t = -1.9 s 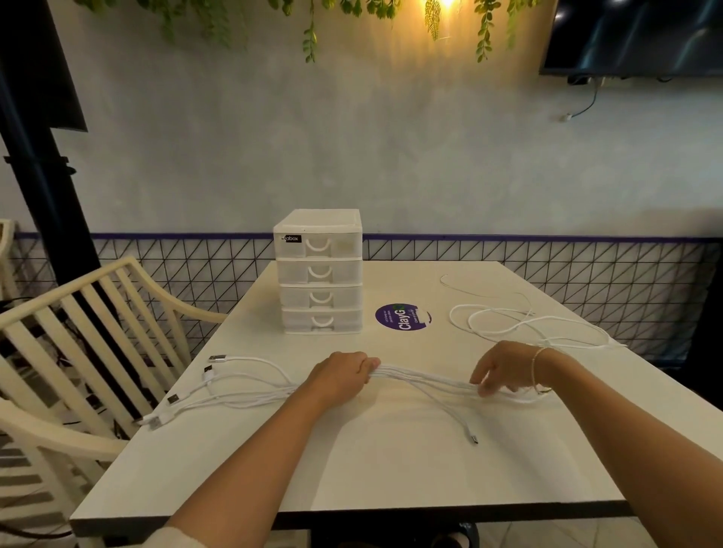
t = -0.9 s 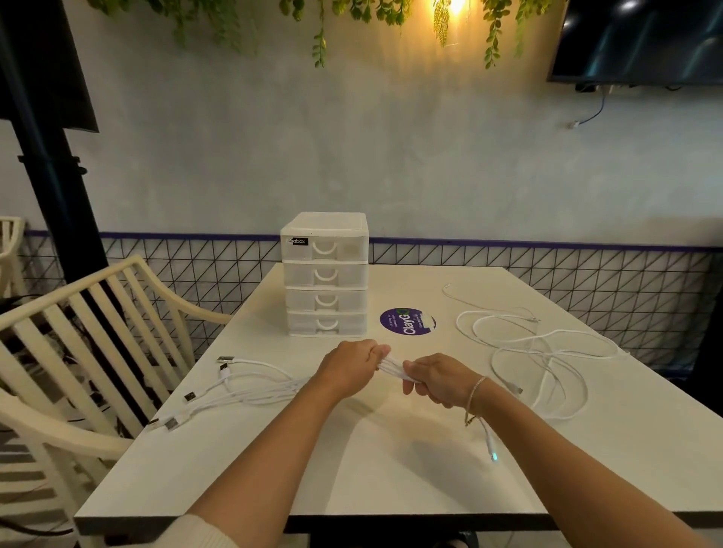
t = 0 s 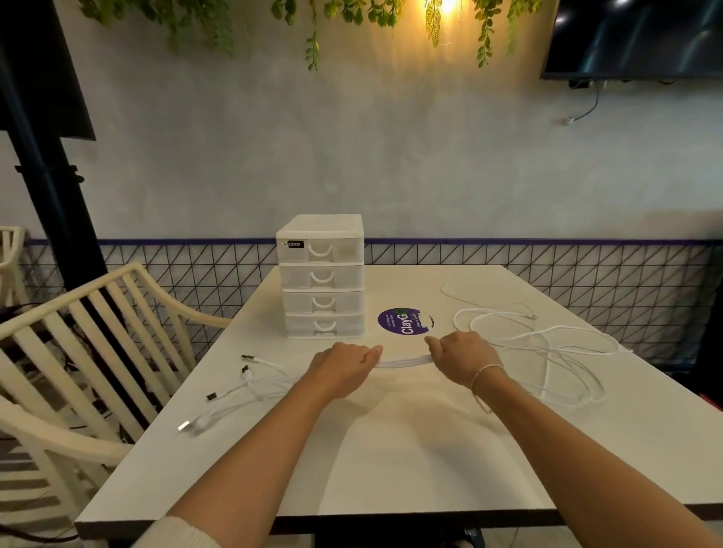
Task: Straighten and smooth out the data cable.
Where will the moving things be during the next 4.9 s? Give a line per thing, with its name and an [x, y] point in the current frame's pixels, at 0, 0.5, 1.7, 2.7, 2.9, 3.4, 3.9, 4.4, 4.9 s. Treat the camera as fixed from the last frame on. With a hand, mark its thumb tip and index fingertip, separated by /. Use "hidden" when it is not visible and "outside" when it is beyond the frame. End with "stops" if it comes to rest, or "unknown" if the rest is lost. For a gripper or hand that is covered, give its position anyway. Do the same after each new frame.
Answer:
bundle of white data cables: [404, 363] [395, 367] [429, 359] [419, 355] [409, 349] [406, 353] [422, 375] [483, 370] [483, 366]
left hand: [378, 343]/[359, 374] [364, 353]/[349, 374] [416, 327]/[401, 357] [377, 335]/[363, 358] [347, 325]/[335, 351] [298, 308]/[274, 331] [339, 337]/[337, 338] [483, 346]/[475, 374] [477, 342]/[460, 364]
right hand: [433, 329]/[433, 345] [421, 343]/[424, 361] [444, 358]/[452, 380] [460, 346]/[472, 367] [454, 342]/[459, 361] [484, 356]/[491, 376] [475, 362]/[486, 380] [487, 364]/[499, 383] [495, 371]/[498, 382]

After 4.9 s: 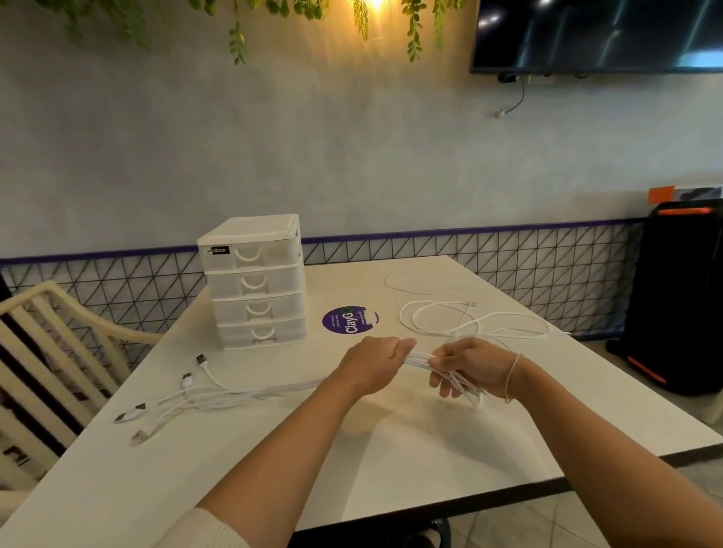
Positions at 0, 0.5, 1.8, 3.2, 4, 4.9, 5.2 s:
bundle of white data cables: [417, 359] [401, 349] [403, 353] [390, 364] [361, 355] [405, 364] [408, 359]
left hand: [410, 337]/[397, 359] [383, 324]/[371, 344] [389, 327]/[387, 334] [340, 346]/[329, 374] [227, 342]/[210, 367] [391, 379]/[394, 352] [379, 369]/[382, 369]
right hand: [428, 364]/[430, 374] [437, 367]/[452, 372] [417, 359]/[409, 372] [436, 343]/[449, 362] [444, 330]/[450, 343] [461, 329]/[466, 344] [465, 323]/[471, 341]

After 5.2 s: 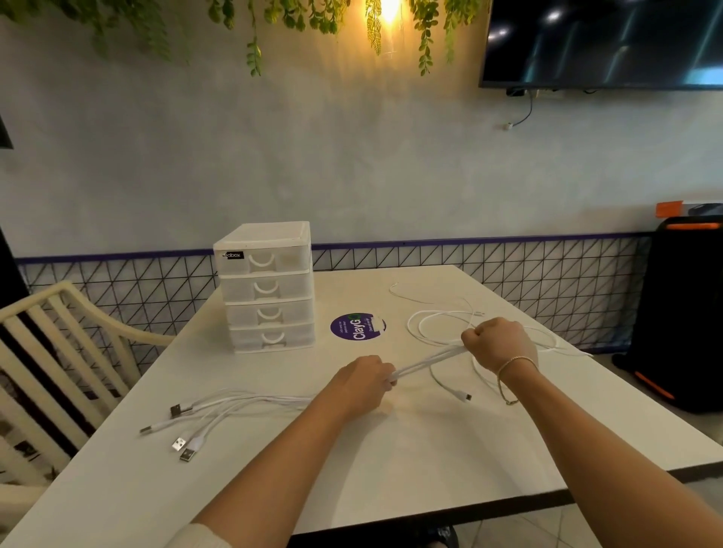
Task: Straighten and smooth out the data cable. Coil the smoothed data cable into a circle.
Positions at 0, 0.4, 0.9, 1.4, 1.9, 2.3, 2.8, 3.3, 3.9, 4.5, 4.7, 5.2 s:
bundle of white data cables: [416, 366] [402, 368] [400, 345] [439, 279] [421, 215] [352, 146] [331, 207] [314, 276] [289, 353] [275, 343] [287, 350] [296, 357]
left hand: [387, 376]/[390, 376] [338, 373]/[355, 371] [339, 376]/[342, 345] [440, 217]/[436, 278] [409, 175]/[402, 199] [306, 70]/[309, 82] [261, 128]/[262, 134] [284, 207]/[271, 243] [283, 309]/[286, 297] [235, 347]/[244, 358] [230, 355]/[237, 367] [227, 357]/[232, 369]
right hand: [473, 332]/[479, 351] [471, 330]/[475, 346] [474, 293]/[478, 323] [438, 233]/[439, 273] [417, 256]/[447, 271] [431, 360]/[459, 356] [484, 372]/[510, 372] [315, 236]/[324, 239] [281, 311]/[285, 329] [345, 343]/[358, 344] [393, 333]/[408, 341] [422, 341]/[443, 351]

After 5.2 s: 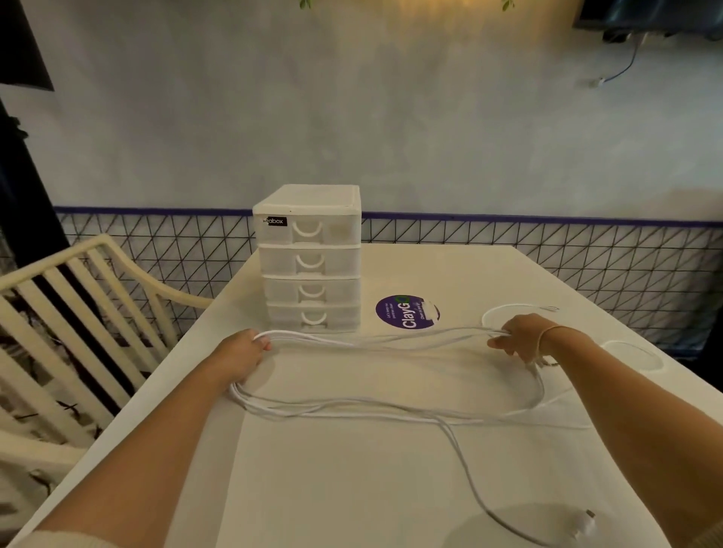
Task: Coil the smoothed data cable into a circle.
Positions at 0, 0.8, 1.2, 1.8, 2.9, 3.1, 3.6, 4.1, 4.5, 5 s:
bundle of white data cables: [339, 343] [348, 351] [357, 350] [344, 408] [369, 384] [377, 393] [357, 401] [358, 401] [371, 399] [280, 398]
left hand: [263, 336]/[268, 350] [274, 324]/[266, 357] [267, 323]/[266, 352] [255, 325]/[259, 350] [260, 327]/[263, 351] [260, 327]/[263, 352] [257, 326]/[273, 353] [242, 331]/[252, 343] [257, 386]/[281, 372] [268, 405]/[282, 386]
right hand: [487, 339]/[514, 355] [497, 321]/[495, 305] [239, 413]/[259, 387] [249, 378]/[253, 372] [549, 385]/[536, 405] [552, 391]/[552, 397] [256, 389]/[261, 385] [260, 390]/[266, 394] [269, 393]/[271, 394] [288, 404]/[280, 406]

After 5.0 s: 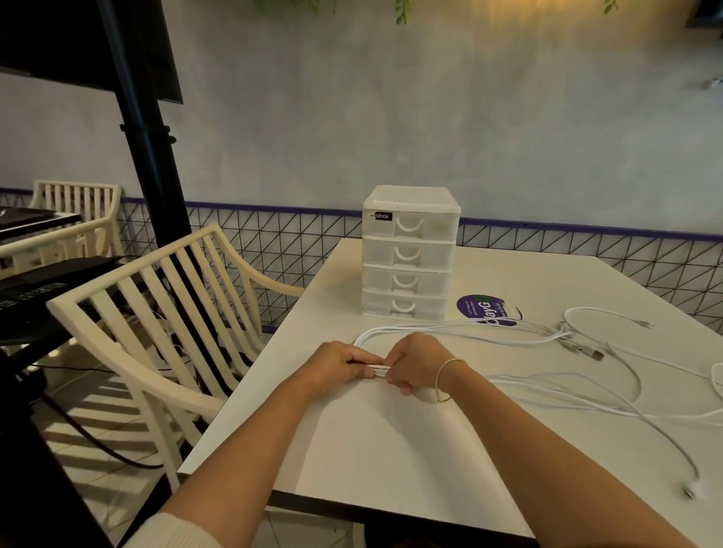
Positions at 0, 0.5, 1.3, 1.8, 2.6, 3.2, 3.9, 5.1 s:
bundle of white data cables: [382, 369] [436, 371] [379, 368] [381, 370] [381, 375] [389, 371] [420, 375] [402, 377]
left hand: [370, 374]/[382, 361] [370, 370]/[377, 361] [369, 371]/[379, 363] [371, 369]/[377, 363] [372, 371]/[379, 370] [387, 369]/[391, 375] stops
right hand: [390, 376]/[384, 375] [554, 392]/[542, 396] [382, 371]/[390, 378] [381, 362]/[398, 374] [383, 376]/[401, 390] [403, 372]/[401, 381] [457, 390]/[448, 385] [414, 372]/[409, 386]

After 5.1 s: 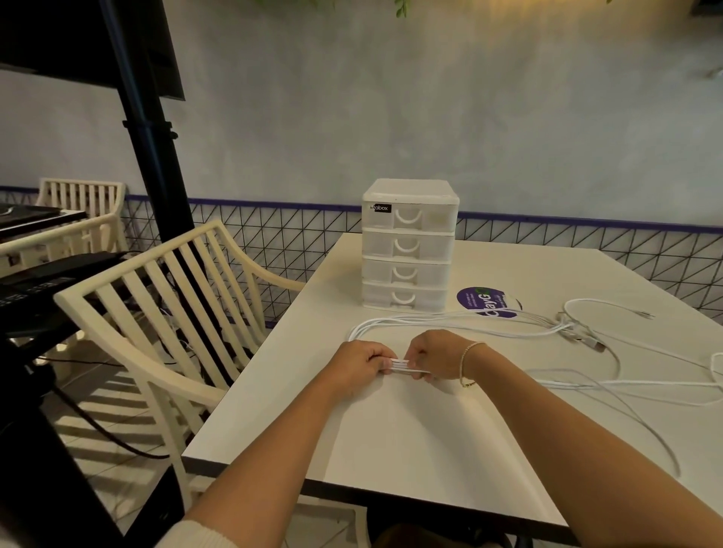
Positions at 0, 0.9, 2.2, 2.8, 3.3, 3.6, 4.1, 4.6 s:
bundle of white data cables: [401, 366] [407, 361] [446, 370] [412, 372] [410, 371] [408, 369] [410, 372] [419, 362]
left hand: [385, 358]/[394, 362] [399, 361]/[405, 369] [399, 362]/[401, 372] [401, 367]/[402, 373] [399, 363]/[401, 370] [398, 366]/[402, 375] [398, 366]/[400, 376] [412, 362]/[425, 372]
right hand: [413, 361]/[408, 375] [415, 359]/[413, 364] [542, 377]/[549, 350] [426, 369]/[419, 382] [418, 374]/[420, 386] [422, 359]/[421, 372] [422, 370]/[427, 373] [414, 366]/[424, 370]

